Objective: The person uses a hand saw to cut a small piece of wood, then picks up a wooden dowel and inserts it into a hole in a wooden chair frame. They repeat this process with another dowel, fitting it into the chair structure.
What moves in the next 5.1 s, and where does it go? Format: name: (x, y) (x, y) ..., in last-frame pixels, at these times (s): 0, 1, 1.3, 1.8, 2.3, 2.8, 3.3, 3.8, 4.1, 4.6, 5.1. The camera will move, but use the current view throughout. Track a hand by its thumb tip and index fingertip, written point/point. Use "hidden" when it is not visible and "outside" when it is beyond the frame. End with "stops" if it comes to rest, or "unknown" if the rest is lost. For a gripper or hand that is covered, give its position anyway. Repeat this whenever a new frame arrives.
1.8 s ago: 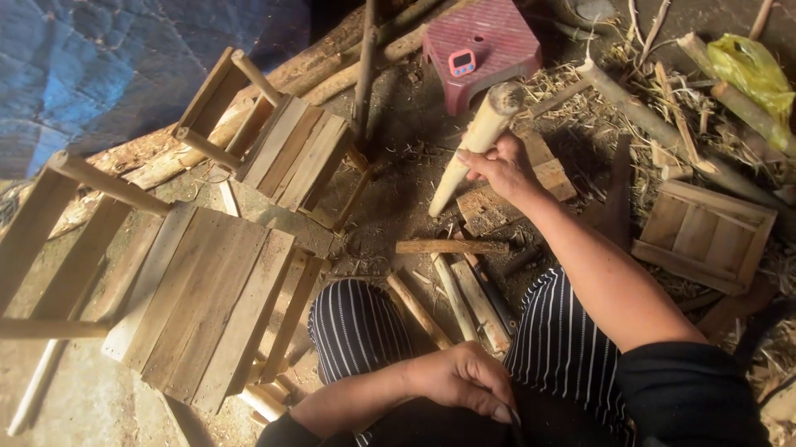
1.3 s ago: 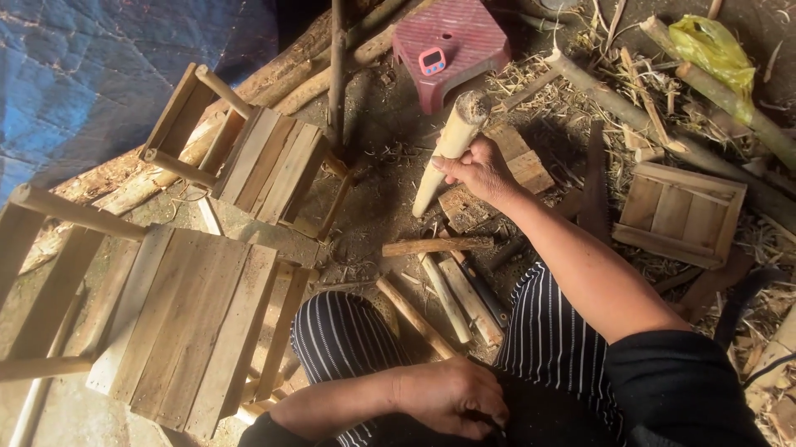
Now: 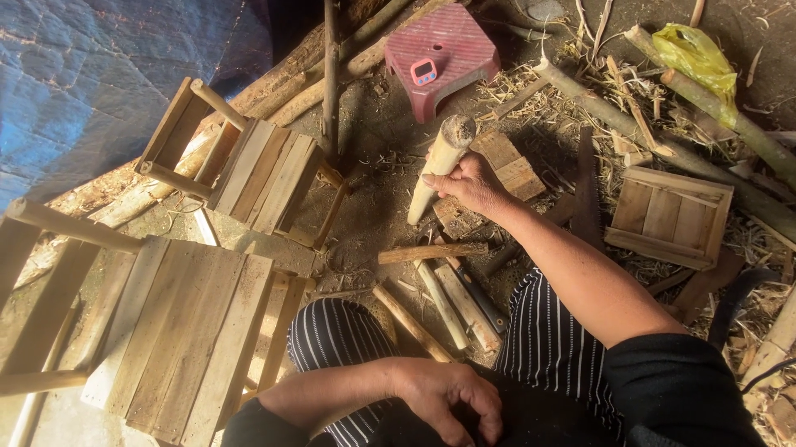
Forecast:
left hand: outside/(490, 443) (463, 392)/(471, 385) (458, 380)/(461, 378) (460, 374)/(470, 371) (467, 378)/(477, 375) (462, 384)/(456, 385) (468, 410)/(462, 410) (460, 389)/(463, 388) (452, 385)/(473, 384) (455, 387)/(462, 389) (468, 368)/(476, 352)

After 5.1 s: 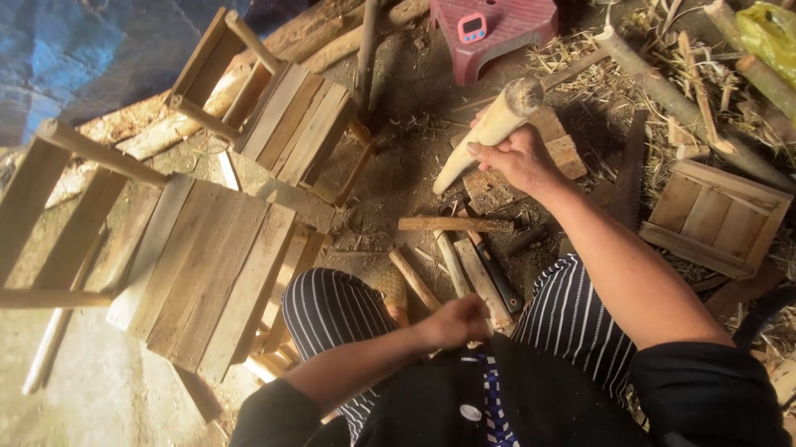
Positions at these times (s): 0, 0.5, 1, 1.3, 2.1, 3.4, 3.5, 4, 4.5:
peeled wooden pole: (485, 134) (485, 134) (479, 134) (478, 134) (477, 133) (473, 131) (472, 130) (504, 100) (510, 101)
left hand: (485, 342)/(494, 327) (458, 352)/(458, 355) (466, 355)/(467, 362) (454, 358)/(454, 363) (451, 353)/(459, 352) (457, 376)/(448, 382) (459, 372)/(447, 381) (468, 357)/(468, 353) (462, 366)/(461, 369)
right hand: (471, 147)/(475, 125) (470, 145)/(477, 121) (471, 148)/(471, 118) (469, 150)/(467, 124) (467, 150)/(466, 123) (460, 145)/(459, 118) (460, 143)/(460, 117) (465, 106)/(478, 90) (490, 106)/(504, 88)

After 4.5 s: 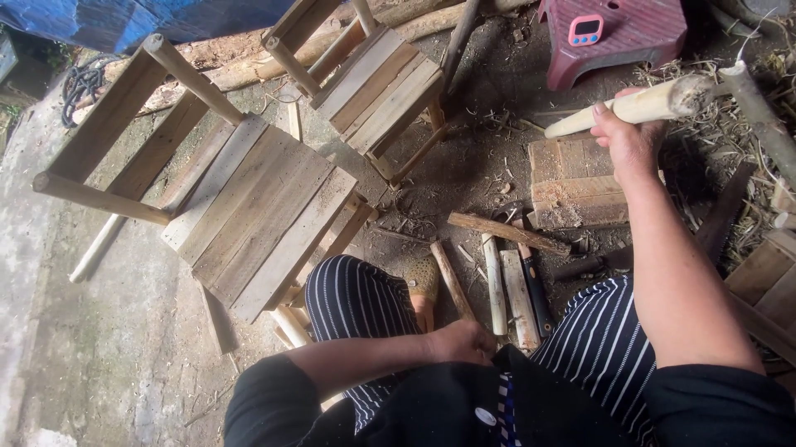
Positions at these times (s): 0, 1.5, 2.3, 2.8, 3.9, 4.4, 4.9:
peeled wooden pole: (624, 109) (577, 122) (576, 121) (573, 122) (578, 119) stops
left hand: (489, 366)/(486, 368) (488, 355)/(492, 349) (485, 374)/(482, 371) (492, 363)/(494, 353) (576, 393)/(583, 399) unknown
right hand: (599, 110)/(622, 94) (549, 125)/(564, 108) (547, 122)/(565, 108) (543, 124)/(564, 109) (558, 123)/(566, 106) (554, 116)/(574, 99) (561, 118)/(569, 103)

